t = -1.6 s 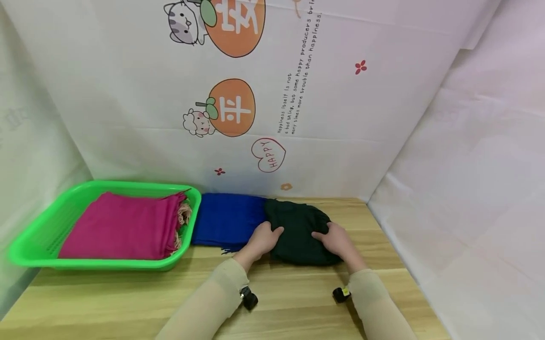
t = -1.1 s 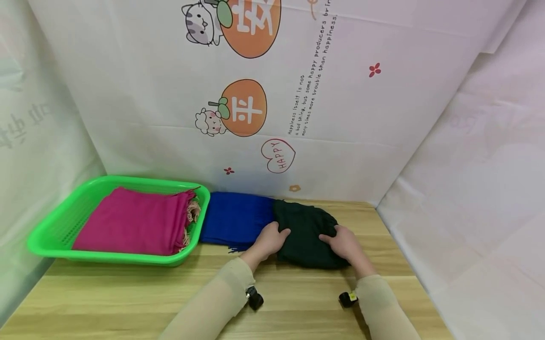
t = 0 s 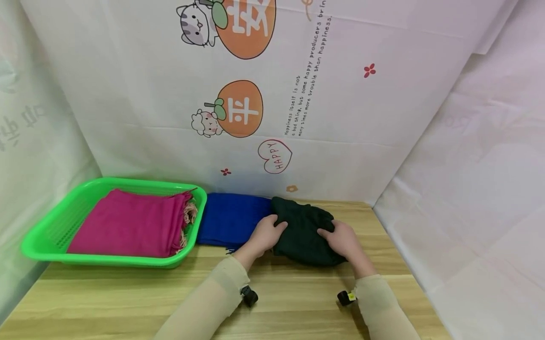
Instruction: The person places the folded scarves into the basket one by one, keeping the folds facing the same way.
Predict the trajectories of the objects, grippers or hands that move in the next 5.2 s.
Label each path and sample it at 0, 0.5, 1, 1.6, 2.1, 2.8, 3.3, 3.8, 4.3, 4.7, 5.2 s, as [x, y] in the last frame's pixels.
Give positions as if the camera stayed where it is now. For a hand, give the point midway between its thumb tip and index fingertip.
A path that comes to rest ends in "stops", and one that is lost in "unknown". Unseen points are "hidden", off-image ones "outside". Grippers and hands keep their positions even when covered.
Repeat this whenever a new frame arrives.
dark green folded scarf: [305, 232] [301, 228] [295, 227] [284, 225] [271, 222] [254, 219] [240, 217] [223, 216] [205, 216] [189, 216] [168, 216]
left hand: [287, 218] [283, 214] [276, 213] [264, 211] [257, 211] [235, 205] [221, 204] [206, 204] [187, 205] [171, 205] [151, 204]
right hand: [331, 225] [329, 222] [322, 222] [312, 219] [300, 218] [283, 213] [270, 212] [252, 212] [237, 209] [223, 205] [204, 205]

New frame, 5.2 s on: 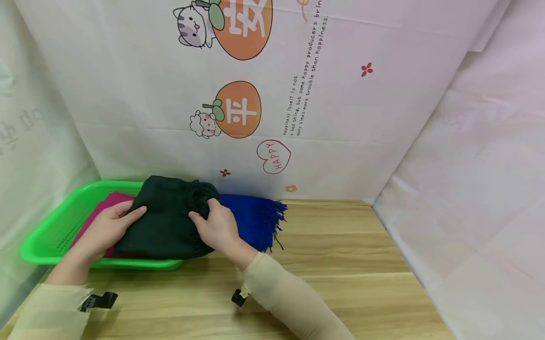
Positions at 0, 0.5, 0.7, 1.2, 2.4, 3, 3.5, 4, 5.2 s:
dark green folded scarf: [168, 217] [149, 218] [142, 219] [134, 219] [125, 221] [129, 223] [130, 222] [122, 223] [122, 223]
left hand: [150, 205] [133, 207] [127, 207] [111, 207] [94, 209] [97, 216] [97, 217] [108, 213] [165, 200]
right hand: [203, 206] [185, 209] [179, 210] [166, 209] [159, 215] [164, 223] [170, 226] [183, 223] [235, 212]

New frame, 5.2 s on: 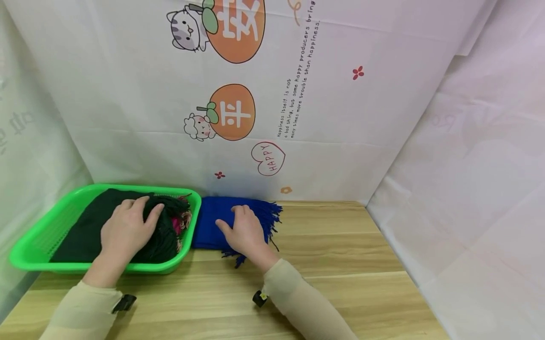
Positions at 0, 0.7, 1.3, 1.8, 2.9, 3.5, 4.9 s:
left hand: [160, 203] [186, 202] [203, 207] [222, 209] [233, 222] [231, 224] [230, 227]
right hand: [230, 214] [249, 214] [259, 214] [264, 214] [265, 219] stops

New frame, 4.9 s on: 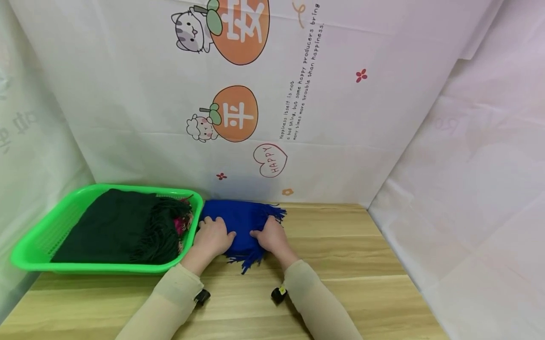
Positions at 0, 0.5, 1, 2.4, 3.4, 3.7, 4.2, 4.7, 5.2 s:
blue folded scarf: [241, 228] [247, 231] [250, 234] [256, 241] stops
left hand: [231, 229] [229, 228] [231, 234] [239, 242] [238, 240] [238, 240] [239, 240] [240, 237] [240, 235]
right hand: [267, 223] [274, 225] [280, 228] [289, 226] [278, 237] [280, 230] stops

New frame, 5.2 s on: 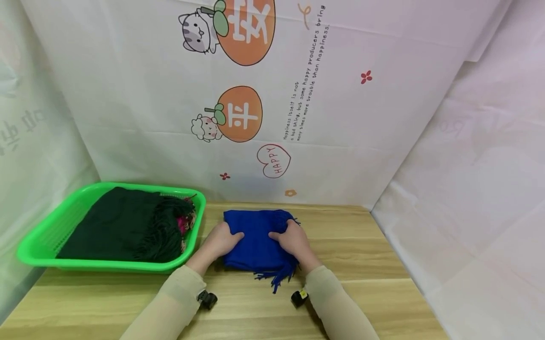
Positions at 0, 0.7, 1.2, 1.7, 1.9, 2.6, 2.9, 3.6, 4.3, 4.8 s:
blue folded scarf: [258, 241] [258, 239] [258, 236] [255, 233] [253, 231] [240, 224] [232, 222] [213, 221] [194, 216] [175, 215]
left hand: [243, 235] [240, 223] [239, 219] [236, 215] [235, 213] [219, 204] [212, 202] [193, 201] [174, 197] [158, 199]
right hand: [284, 226] [284, 224] [283, 220] [282, 217] [281, 216] [271, 207] [265, 206] [248, 202] [230, 198] [215, 197]

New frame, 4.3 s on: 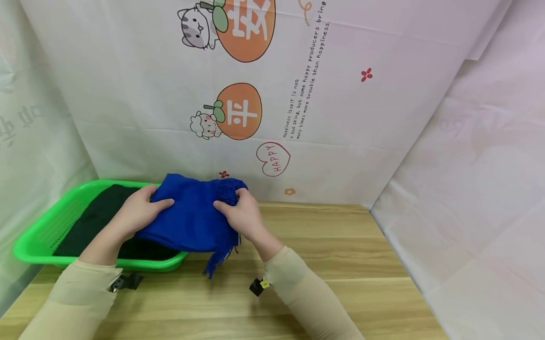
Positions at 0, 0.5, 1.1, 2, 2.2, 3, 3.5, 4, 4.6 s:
blue folded scarf: [192, 214] [173, 213] [151, 211] [126, 213] [124, 214] [125, 218] [129, 219] [129, 219] [134, 221]
left hand: [173, 195] [156, 197] [129, 192] [101, 199] [99, 200] [96, 210] [105, 200] [127, 201] [133, 208]
right hand: [229, 196] [213, 195] [192, 195] [168, 196] [166, 198] [170, 204] [174, 199] [156, 202] [148, 218]

